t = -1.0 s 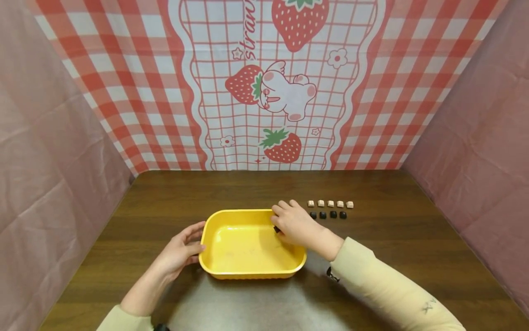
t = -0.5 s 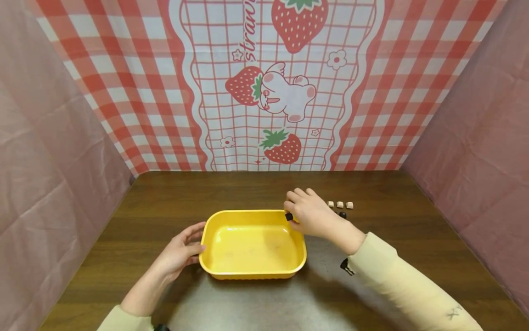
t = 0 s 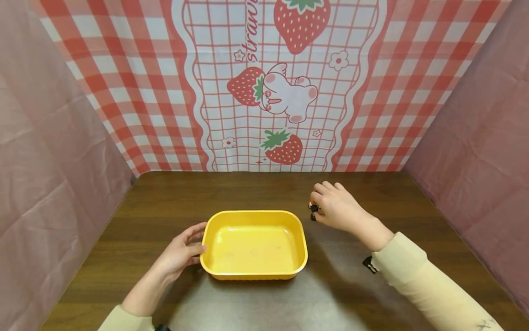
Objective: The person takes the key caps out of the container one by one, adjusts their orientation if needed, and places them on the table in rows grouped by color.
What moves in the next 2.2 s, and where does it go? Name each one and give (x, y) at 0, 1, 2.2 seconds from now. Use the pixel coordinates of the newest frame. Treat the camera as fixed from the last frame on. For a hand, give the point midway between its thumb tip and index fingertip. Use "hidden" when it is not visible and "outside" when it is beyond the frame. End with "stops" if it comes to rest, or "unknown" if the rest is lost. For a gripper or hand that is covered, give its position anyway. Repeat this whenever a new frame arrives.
black key cap: (314, 208) (353, 212) (353, 216)
right hand: (320, 209) (357, 214) (358, 217)

